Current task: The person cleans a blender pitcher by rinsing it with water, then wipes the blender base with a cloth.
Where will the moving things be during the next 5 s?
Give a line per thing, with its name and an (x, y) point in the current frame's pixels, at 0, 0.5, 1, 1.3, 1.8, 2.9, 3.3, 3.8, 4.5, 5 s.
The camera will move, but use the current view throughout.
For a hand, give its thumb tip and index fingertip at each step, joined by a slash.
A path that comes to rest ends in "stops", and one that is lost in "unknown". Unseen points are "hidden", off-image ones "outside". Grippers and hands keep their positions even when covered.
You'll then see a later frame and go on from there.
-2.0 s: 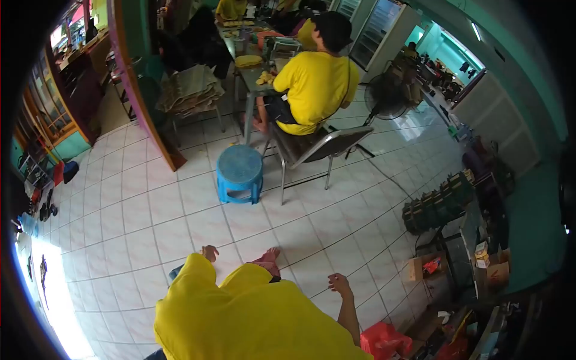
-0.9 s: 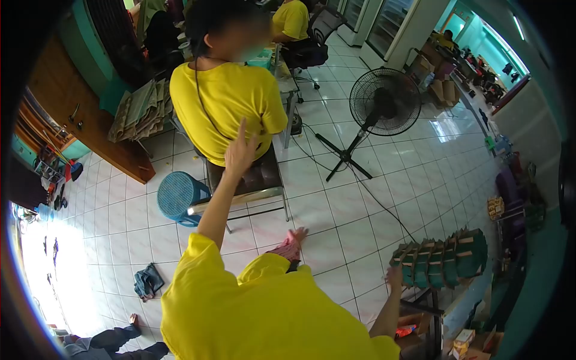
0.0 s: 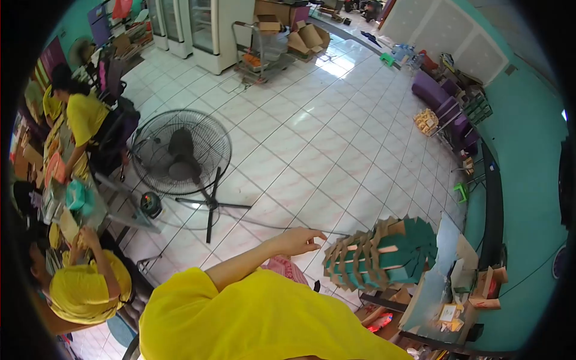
stack of green cardboard boxes: (382, 255) (382, 255) (382, 255) (382, 255) (382, 255) (382, 255) (382, 255) (375, 263) (375, 268) (387, 274)
left hand: (317, 246)/(324, 237) (298, 155)/(297, 152) (357, 88)/(358, 90) (334, 99)/(334, 98) (343, 97)/(342, 98) (434, 163)/(429, 163) (447, 189)/(442, 192) (446, 233)/(439, 242) (444, 235)/(435, 240) (456, 231)/(447, 238)
right hand: (321, 301)/(322, 299) (344, 167)/(344, 171) (365, 188)/(366, 191) (392, 167)/(393, 171) (395, 107)/(394, 108) (415, 189)/(413, 190) (389, 194)/(383, 191) (411, 261)/(397, 265) (414, 263)/(398, 266) (434, 279)/(430, 290)

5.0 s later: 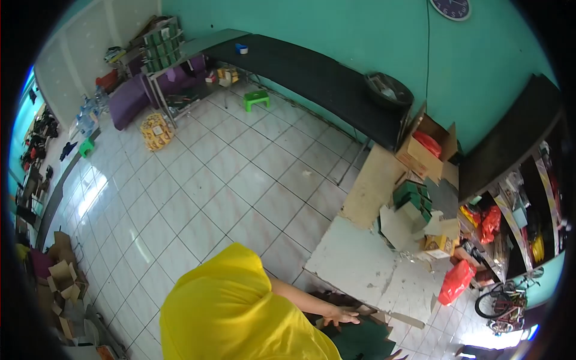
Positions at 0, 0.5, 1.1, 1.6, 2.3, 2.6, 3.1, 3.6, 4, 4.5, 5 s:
left hand: (360, 323)/(358, 314) (242, 224)/(248, 227) (152, 160)/(156, 154) (131, 197)/(128, 200) (97, 179)/(98, 176) (95, 170)/(96, 169) (91, 179)/(92, 179) (70, 181)/(70, 181) (62, 171)/(62, 170) (59, 177)/(60, 177) (44, 193)/(44, 194)
right hand: (399, 343)/(407, 347) (289, 221)/(290, 220) (258, 207)/(261, 210) (191, 124)/(194, 124) (140, 136)/(142, 136) (144, 117)/(146, 118) (92, 132)/(93, 132) (108, 134)/(109, 134) (97, 120)/(99, 120) (56, 148)/(57, 148) (63, 148)/(64, 148)

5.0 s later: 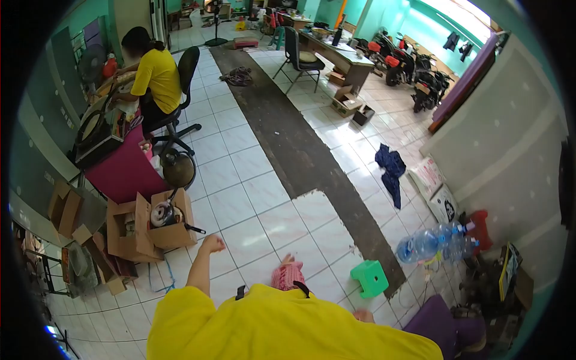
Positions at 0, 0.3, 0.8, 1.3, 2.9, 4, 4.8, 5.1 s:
left hand: (222, 248)/(222, 248) (240, 202)/(244, 198) (224, 185)/(225, 186) (239, 77)/(240, 80) (199, 63)/(198, 65) (188, 39)/(187, 41) (179, 29)/(179, 30) (186, 26)/(186, 26)
right hand: (353, 313)/(354, 314) (366, 250)/(367, 252) (299, 117)/(298, 117) (276, 109)/(278, 111) (241, 38)/(242, 39) (225, 32)/(226, 33) (211, 21)/(212, 21) (212, 19)/(213, 19)

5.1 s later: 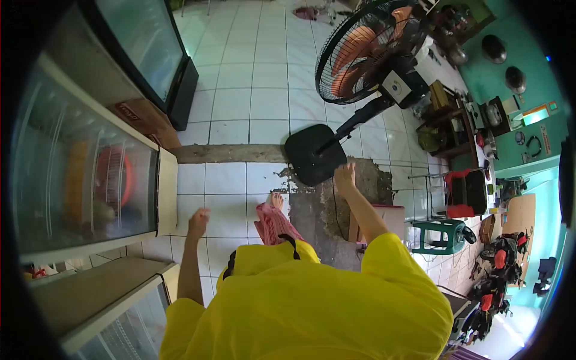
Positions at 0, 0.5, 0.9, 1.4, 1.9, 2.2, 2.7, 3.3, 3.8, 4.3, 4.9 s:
left hand: (206, 219)/(207, 214) (208, 248)/(210, 245) (184, 177)/(188, 175) (187, 88)/(191, 89) (203, 105)/(207, 106) (207, 97)/(210, 99) (203, 95)/(205, 97) (195, 73)/(194, 75) (278, 3)/(277, 2) (257, 23)/(255, 25) outside
right hand: (340, 178)/(342, 171) (352, 113)/(346, 112) (339, 112)/(342, 114) (317, 131)/(329, 136) (347, 123)/(353, 136) (349, 124)/(353, 135) (341, 124)/(344, 134) (277, 39)/(278, 44) (313, 81)/(312, 85) (356, 34)/(357, 37) (364, 40)/(363, 43)

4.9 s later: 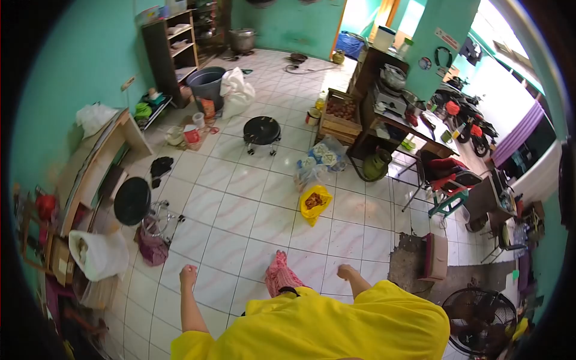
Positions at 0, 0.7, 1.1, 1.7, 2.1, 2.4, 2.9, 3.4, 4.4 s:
left hand: (194, 269)/(197, 271) (217, 245)/(218, 249) (187, 168)/(185, 171) (201, 148)/(202, 151) (192, 147)/(192, 150) (202, 119)/(202, 124) (204, 105)/(205, 109) (205, 110)/(200, 115) (177, 109)/(182, 111)
right hand: (339, 272)/(339, 273) (295, 174)/(296, 176) (290, 167)/(293, 169) (293, 119)/(293, 119) (238, 107)/(240, 109) (220, 110)/(223, 109) (225, 96)/(226, 98) (211, 93)/(213, 95) (202, 98)/(204, 101)

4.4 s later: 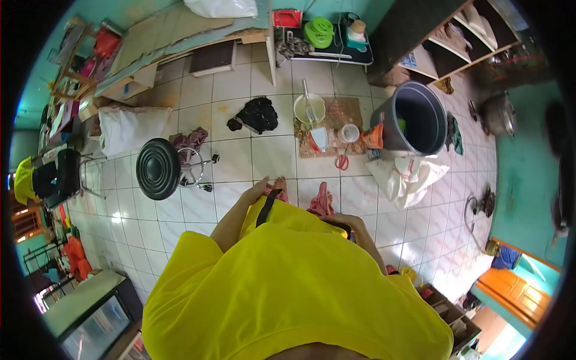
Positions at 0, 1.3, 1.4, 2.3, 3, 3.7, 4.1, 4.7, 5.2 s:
left hand: (275, 184)/(278, 192) (282, 209)/(274, 204) (283, 206)/(276, 201) (257, 184)/(255, 187) (387, 180)/(379, 182) (400, 183)/(398, 184) (469, 206)/(468, 206) (476, 241)/(474, 242) (495, 252)/(496, 251)
right hand: (317, 219)/(317, 218) (321, 211)/(322, 205) (318, 212)/(321, 206) (336, 225)/(339, 226) (370, 267)/(367, 267) (418, 281)/(415, 280) (400, 295)/(396, 294) (453, 311)/(451, 311) (467, 300)/(465, 299)

